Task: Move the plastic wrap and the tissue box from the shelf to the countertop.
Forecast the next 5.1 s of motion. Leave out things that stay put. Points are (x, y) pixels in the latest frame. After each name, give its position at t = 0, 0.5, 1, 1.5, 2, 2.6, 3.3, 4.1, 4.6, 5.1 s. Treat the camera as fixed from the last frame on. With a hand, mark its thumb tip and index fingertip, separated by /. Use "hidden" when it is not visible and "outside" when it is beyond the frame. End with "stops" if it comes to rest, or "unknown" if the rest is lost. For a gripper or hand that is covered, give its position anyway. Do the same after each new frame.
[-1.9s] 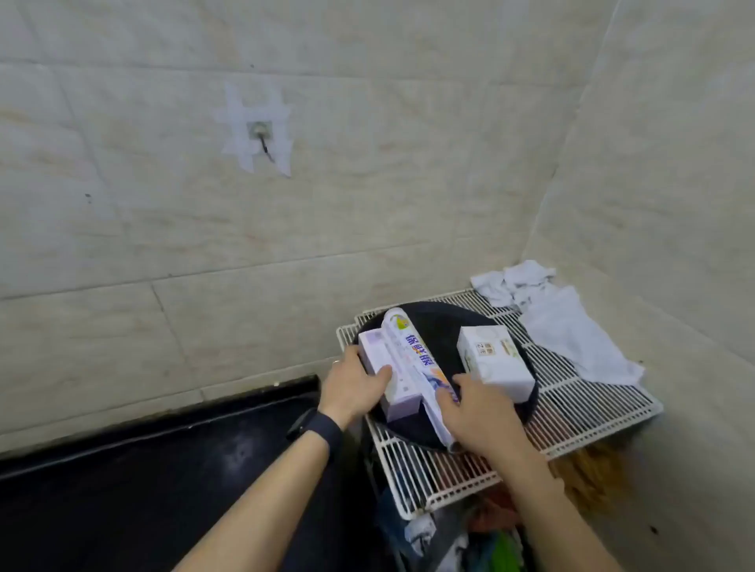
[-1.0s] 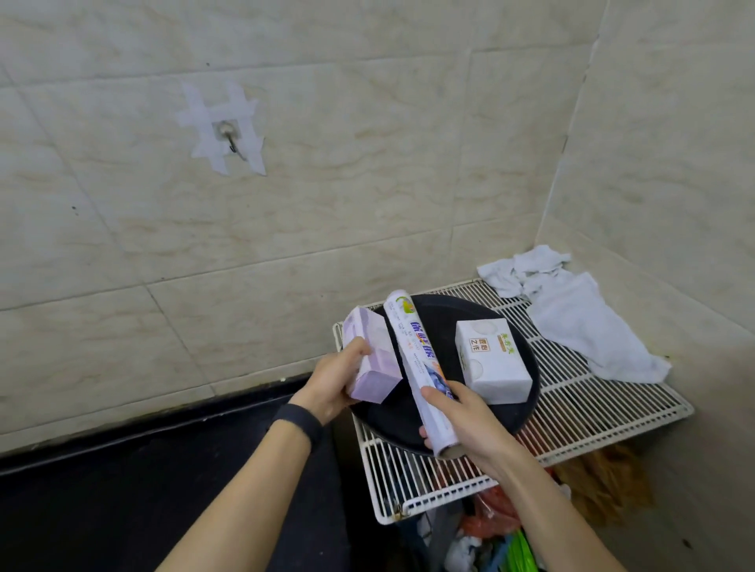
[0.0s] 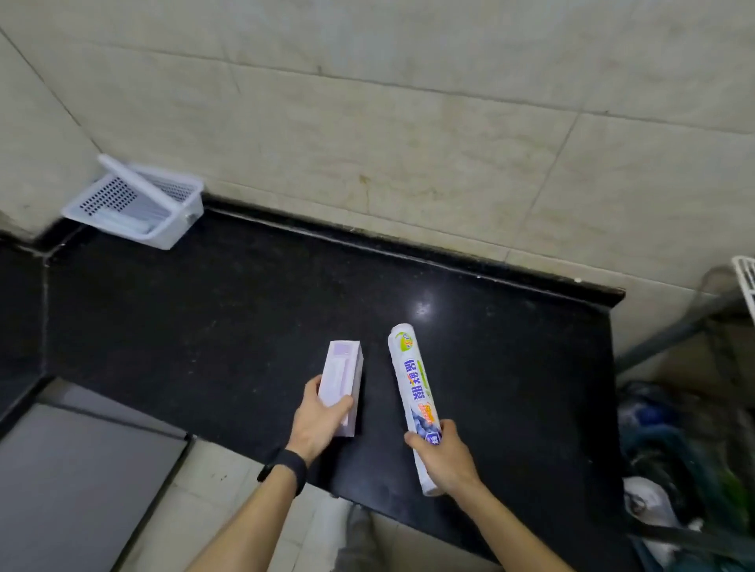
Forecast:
small lavender cardboard box: (342, 386) (351, 373) (354, 356) (354, 356) (354, 356) (354, 356) (354, 356) (354, 356) (288, 389) (223, 444)
printed plastic wrap sleeve: (416, 403) (383, 388) (386, 390) (390, 379) (390, 379) (390, 379) (390, 379) (390, 379) (380, 389) (375, 388)
white rectangular tissue pack: outside outside outside outside outside outside (507, 369) (452, 404) stops
left hand: (350, 397)/(328, 376) (362, 397)/(340, 371) (408, 379)/(390, 335) outside outside outside (410, 376)/(391, 341) (363, 401)/(342, 356) (303, 410)/(271, 375) (245, 458)/(201, 435)
right hand: (408, 436)/(426, 434) (364, 420)/(394, 410) (444, 406)/(465, 381) outside outside outside (499, 409)/(536, 363) (429, 436)/(463, 393) (357, 402)/(388, 367) (355, 414)/(383, 394)

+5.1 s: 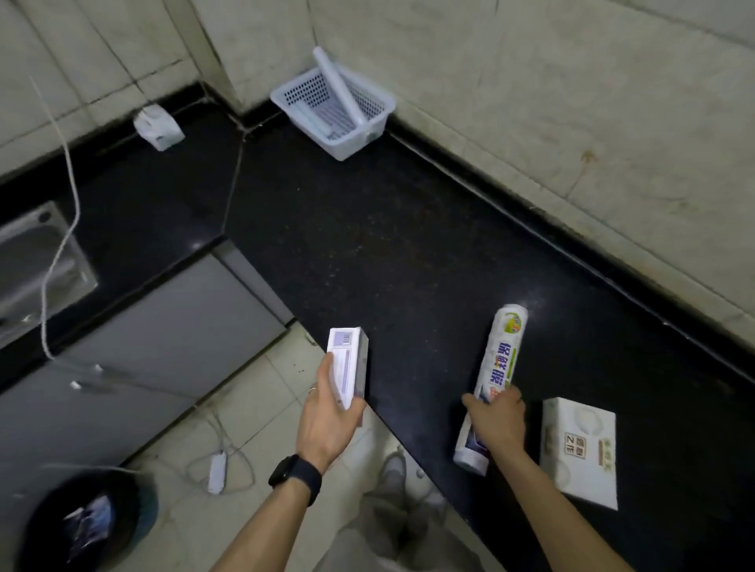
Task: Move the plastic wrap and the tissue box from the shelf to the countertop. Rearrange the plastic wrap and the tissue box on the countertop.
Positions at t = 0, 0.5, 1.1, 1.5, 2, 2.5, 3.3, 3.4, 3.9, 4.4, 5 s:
small lavender cardboard box: (347, 369) (201, 297) (108, 204) (167, 153) (226, 135) (224, 137) hidden hidden hidden hidden (227, 146)
printed plastic wrap sleeve: (493, 386) (322, 290) (243, 214) (246, 178) (259, 161) (252, 162) hidden hidden hidden hidden (256, 162)
white rectangular tissue pack: (579, 451) (579, 451) (579, 451) (579, 451) (579, 451) (579, 451) (579, 451) (579, 451) (579, 451) (573, 442) (569, 438)
left hand: (361, 391)/(332, 352) (222, 316)/(180, 284) (120, 216)/(84, 191) (171, 166)/(151, 143) (227, 146)/(217, 124) (227, 145)/(222, 127) (366, 296)/(400, 284) (384, 343)/(422, 333) (483, 433)/(516, 417) (509, 432)/(523, 397) (514, 418)/(518, 386)
right hand: (464, 401)/(498, 395) (308, 321)/(324, 295) (227, 238)/(243, 214) (230, 191)/(246, 179) (243, 170)/(269, 155) (233, 170)/(268, 155) (366, 353)/(395, 356) (387, 404)/(418, 410) (515, 525)/(560, 540) (566, 449)/(615, 450) (546, 461)/(608, 435)

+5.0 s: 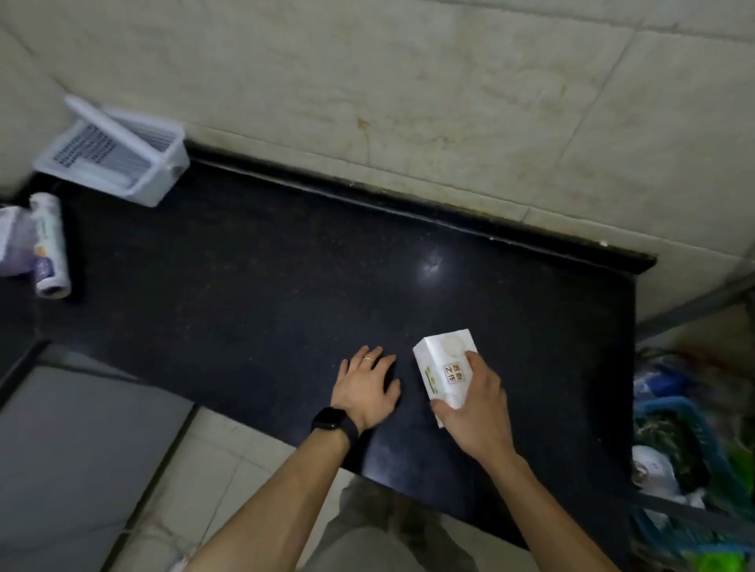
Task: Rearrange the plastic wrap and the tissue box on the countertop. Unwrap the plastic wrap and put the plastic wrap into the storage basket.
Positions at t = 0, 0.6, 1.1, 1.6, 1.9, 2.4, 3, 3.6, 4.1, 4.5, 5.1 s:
printed plastic wrap sleeve: (50, 244) (50, 244) (50, 244) (50, 244) (50, 244) (50, 244) (50, 244) (78, 255) (90, 265) (109, 259) (141, 268)
white rectangular tissue pack: (448, 372) (112, 383) outside outside outside outside outside stops
left hand: (396, 379)/(392, 349) (10, 468)/outside outside outside outside outside outside (4, 262)/outside outside outside/(28, 194) (19, 187)/(33, 184)
right hand: (431, 403)/(470, 354) (97, 431)/(86, 353) outside outside outside outside outside (25, 278)/(70, 260) (26, 273)/(51, 274) (21, 270)/(49, 264) (4, 241)/(45, 236)

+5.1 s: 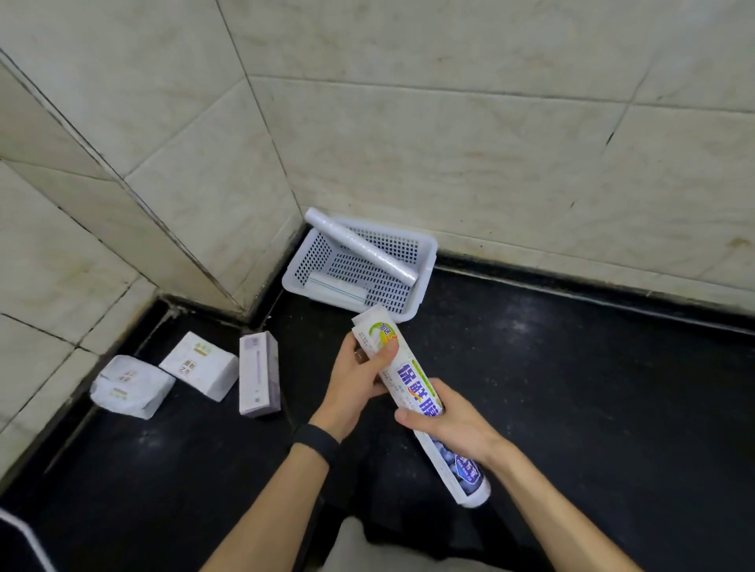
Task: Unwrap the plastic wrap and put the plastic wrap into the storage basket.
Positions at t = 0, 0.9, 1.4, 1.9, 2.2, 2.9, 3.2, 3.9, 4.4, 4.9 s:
small lavender cardboard box: (258, 374) (258, 374) (258, 374) (258, 374) (258, 374) (258, 374) (258, 374) (258, 374) (258, 374) (258, 357)
printed plastic wrap sleeve: (420, 402) (450, 414) (516, 424) (497, 431) stops
thick plastic wrap roll: hidden (397, 386) (333, 341) (376, 356) (388, 363) (345, 311) (325, 244) (348, 244) (343, 245) (357, 252)
left hand: (396, 345)/(384, 332) (329, 335)/(335, 347) (242, 326)/(250, 343) (286, 341)/(289, 356) (301, 354)/(300, 372) (303, 286)/(304, 287) (297, 223)/(295, 224) (311, 290)/(301, 253) (313, 289)/(306, 254) (282, 360)/(253, 340)
right hand: (395, 418)/(406, 397) (444, 441)/(457, 418) (502, 438)/(519, 427) (456, 387)/(477, 349) (450, 360)/(459, 334) (381, 347)/(385, 327) (352, 279)/(360, 255) (365, 270)/(375, 240) (361, 270)/(376, 236) (363, 349)/(373, 306)

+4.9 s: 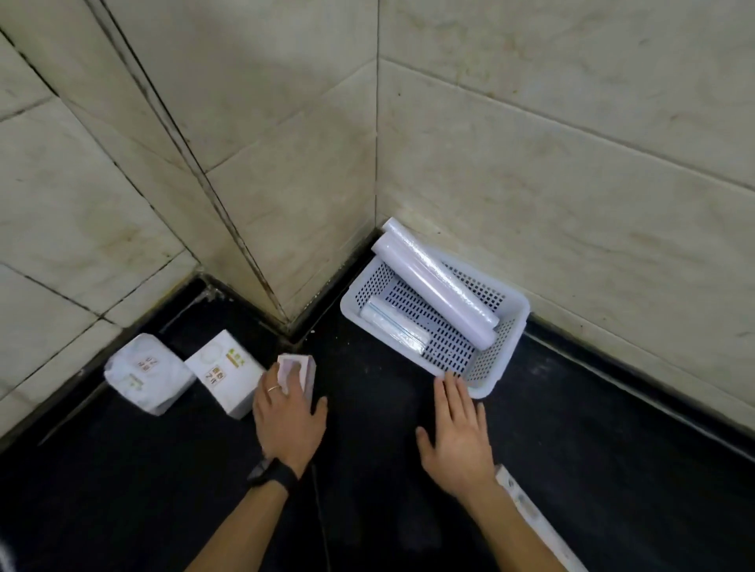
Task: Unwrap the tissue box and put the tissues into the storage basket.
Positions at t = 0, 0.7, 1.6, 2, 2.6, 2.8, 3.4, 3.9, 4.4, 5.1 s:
small lavender cardboard box: (295, 387) (419, 456) (451, 529) (488, 541) (483, 512) (472, 504) (509, 488) (462, 446) (452, 455) (434, 440)
folded clear bags with blue stripe: hidden hidden hidden hidden (507, 528) (507, 526) (537, 517) (532, 504) (525, 507) (516, 511)
left hand: (323, 403)/(295, 369) (406, 494)/(417, 439) outside/(515, 542) outside/(498, 524) (481, 567)/(511, 505) (486, 558)/(511, 492) (535, 554)/(546, 476) (504, 524)/(537, 459) (491, 528)/(532, 466) (485, 509)/(523, 454)
right hand: (421, 423)/(444, 374) (482, 456)/(477, 421) outside/(528, 541) (550, 555)/(543, 537) (532, 533)/(522, 522) (522, 541)/(523, 515) (556, 559)/(559, 519) (529, 527)/(540, 479) (502, 503)/(512, 533) (538, 518)/(547, 473)

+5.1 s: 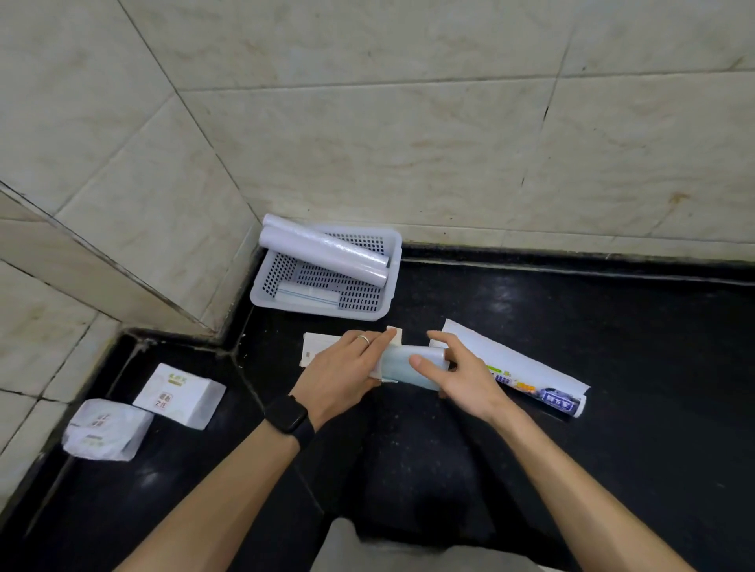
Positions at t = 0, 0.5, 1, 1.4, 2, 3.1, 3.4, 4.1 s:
small lavender cardboard box: (346, 355) (344, 369) (334, 395) stops
folded clear bags with blue stripe: (405, 366) (419, 371) (451, 371) (395, 380) (332, 346) (329, 297) (330, 297) (334, 292)
left hand: (383, 374)/(391, 323) (368, 387)/(368, 331) (386, 426)/(368, 351) (385, 366)/(374, 341) (317, 329)/(317, 334) (290, 292)/(301, 283) (293, 291)/(301, 281) (283, 279)/(265, 255)
right hand: (412, 358)/(424, 333) (439, 364)/(439, 355) (469, 370)/(467, 364) (417, 375)/(414, 363) (347, 347)/(347, 345) (353, 300)/(352, 295) (354, 300)/(349, 287) (342, 271)/(345, 255)

